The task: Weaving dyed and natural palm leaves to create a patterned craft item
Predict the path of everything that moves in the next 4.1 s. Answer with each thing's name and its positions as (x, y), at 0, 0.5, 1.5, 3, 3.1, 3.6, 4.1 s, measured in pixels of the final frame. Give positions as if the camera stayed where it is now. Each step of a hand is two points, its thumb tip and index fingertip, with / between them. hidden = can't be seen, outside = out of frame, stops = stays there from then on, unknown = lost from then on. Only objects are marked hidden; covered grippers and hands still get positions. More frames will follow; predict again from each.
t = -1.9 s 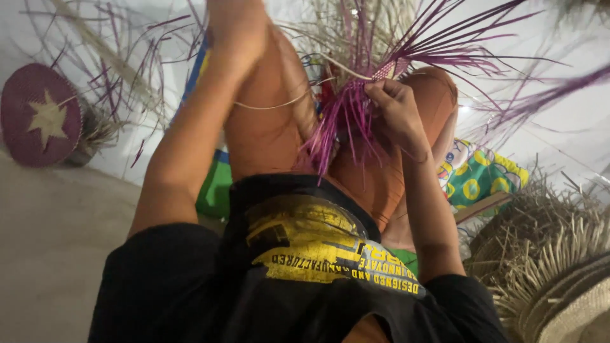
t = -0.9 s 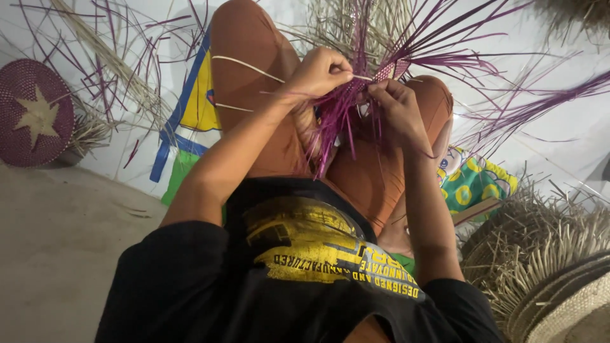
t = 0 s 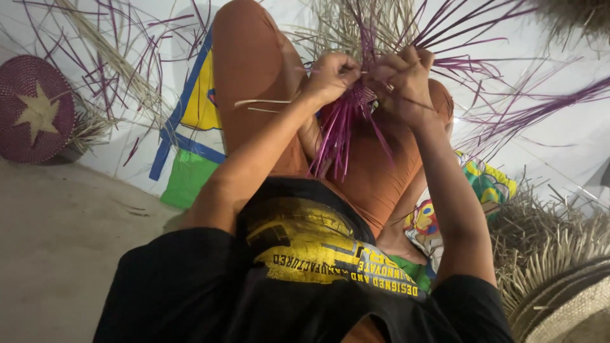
right hand: (370, 83)/(369, 77) (364, 83)/(366, 77) (365, 69)/(370, 61) (372, 84)/(365, 83) (372, 74)/(375, 74) (368, 93)/(364, 86) (367, 73)/(374, 70)

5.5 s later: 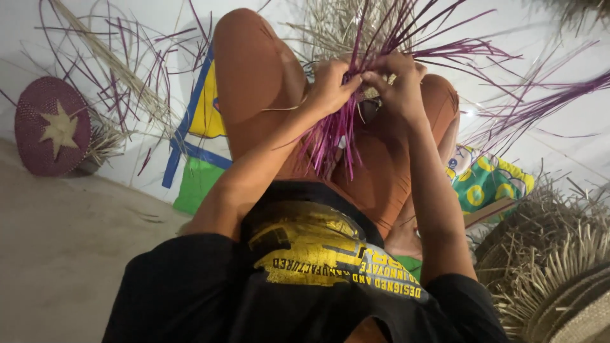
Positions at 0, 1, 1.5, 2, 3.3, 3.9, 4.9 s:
left hand: (361, 77)/(363, 73) (368, 80)/(363, 78) (364, 76)/(354, 86) (365, 82)/(343, 85) (354, 73)/(354, 75) (366, 77)/(364, 72) (368, 80)/(367, 81)
right hand: (363, 80)/(369, 71) (377, 80)/(370, 65) (356, 93)/(352, 87) (376, 90)/(370, 100) (358, 71)/(366, 66) (369, 69)/(375, 64) (369, 70)/(379, 68)

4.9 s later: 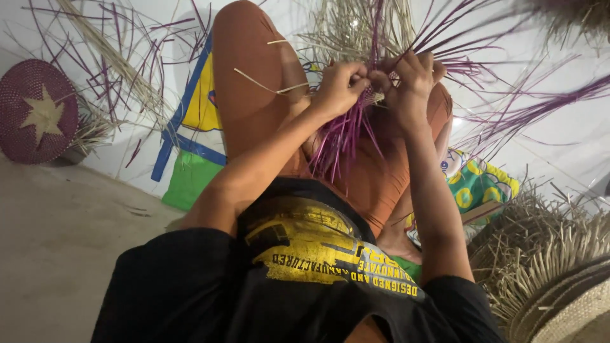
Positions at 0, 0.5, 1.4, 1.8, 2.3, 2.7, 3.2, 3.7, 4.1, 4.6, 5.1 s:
right hand: (370, 73)/(379, 71) (375, 73)/(380, 69) (372, 82)/(379, 82) (376, 84)/(379, 81) (378, 76)/(381, 77) (369, 88)/(370, 88) (370, 94)/(366, 88) (370, 76)/(378, 72) (365, 97)/(365, 96) (379, 82)/(374, 67) (338, 110)/(329, 106)

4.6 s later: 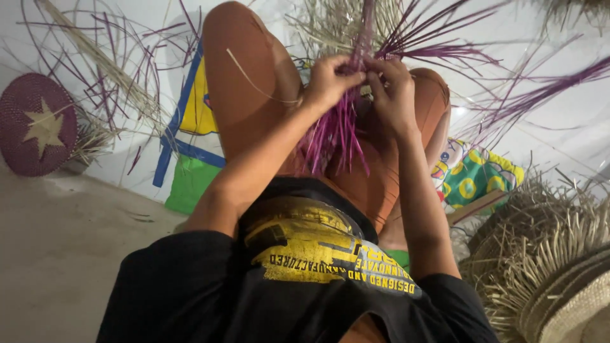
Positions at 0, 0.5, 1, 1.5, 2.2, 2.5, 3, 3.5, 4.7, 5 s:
left hand: (361, 78)/(360, 71) (368, 74)/(358, 82) (366, 70)/(364, 75) (346, 81)/(341, 82) (342, 84)/(344, 84) (340, 77)/(341, 81) (344, 76)/(345, 80) (348, 80)/(346, 81) (352, 77)/(352, 77) (349, 73)/(348, 74)
right hand: (372, 78)/(367, 64) (330, 109)/(320, 105) (385, 78)/(370, 99) (364, 91)/(355, 99) (363, 93)/(356, 104) (371, 91)/(369, 77) (353, 73)/(359, 69) (357, 71)/(358, 69) (357, 70)/(362, 63) (361, 85)/(355, 79)

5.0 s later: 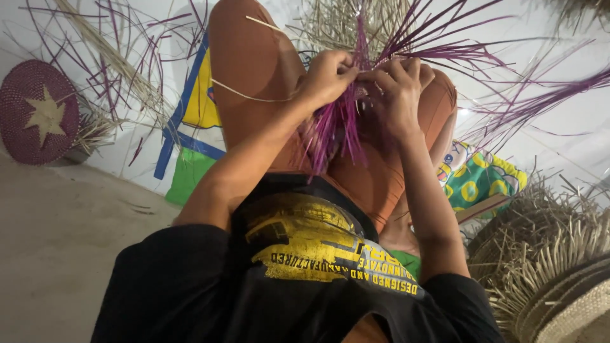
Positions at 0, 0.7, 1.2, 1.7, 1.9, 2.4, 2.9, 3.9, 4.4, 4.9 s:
purple and natural woven palm piece with star pattern: (362, 82) (366, 82) (366, 80) (368, 76) (367, 77) (372, 75) (387, 59) (389, 50) (393, 56) (403, 51)
left hand: (355, 72)/(354, 73) (360, 75)/(358, 78) (358, 74)/(359, 74) (360, 72)/(355, 76) (361, 74)/(361, 75) (370, 67)/(364, 65) (391, 57)/(373, 62) outside/(365, 1) (389, 57)/(370, 52) (382, 64)/(361, 42)
right hand: (367, 84)/(362, 78) (373, 63)/(370, 68) (370, 69)/(369, 73) (370, 75)/(371, 77) (374, 61)/(377, 58) (379, 89)/(379, 65) (414, 95)/(402, 84) (357, 103)/(394, 77) (342, 103)/(388, 82) (472, 129)/(478, 131)

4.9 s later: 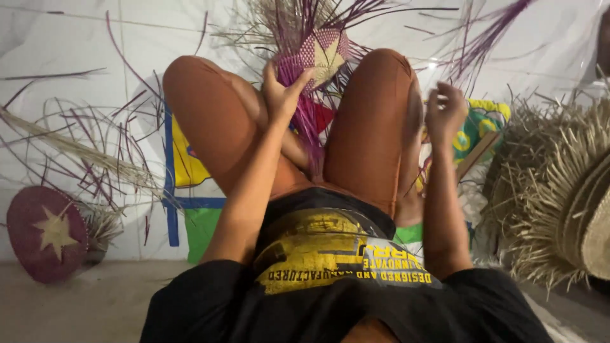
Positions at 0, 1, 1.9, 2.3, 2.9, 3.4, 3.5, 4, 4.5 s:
bundle of natural palm strips: (72, 151) (72, 151) (72, 151) (72, 151) (72, 151) (72, 151) (72, 151) (22, 148) (27, 137)
single purple palm strip: hidden (528, 109) (365, 115) (340, 127) (346, 113) (414, 65) (346, 115) (418, 97) hidden
left hand: (310, 73)/(283, 62) (329, 190)/(327, 177) (345, 127)/(343, 126) (327, 114)/(330, 123) (334, 124)/(326, 126) (330, 135)/(335, 139) (325, 132)/(329, 133) (68, 129)/(37, 150) (42, 150)/(48, 156)
right hand: (427, 91)/(434, 90) (518, 124)/(514, 122) (387, 104)/(390, 99) (463, 75)/(458, 64) (372, 94)/(367, 87) (354, 115)/(349, 105) (354, 118)/(350, 110) (427, 108)/(428, 111) (378, 62)/(365, 51)

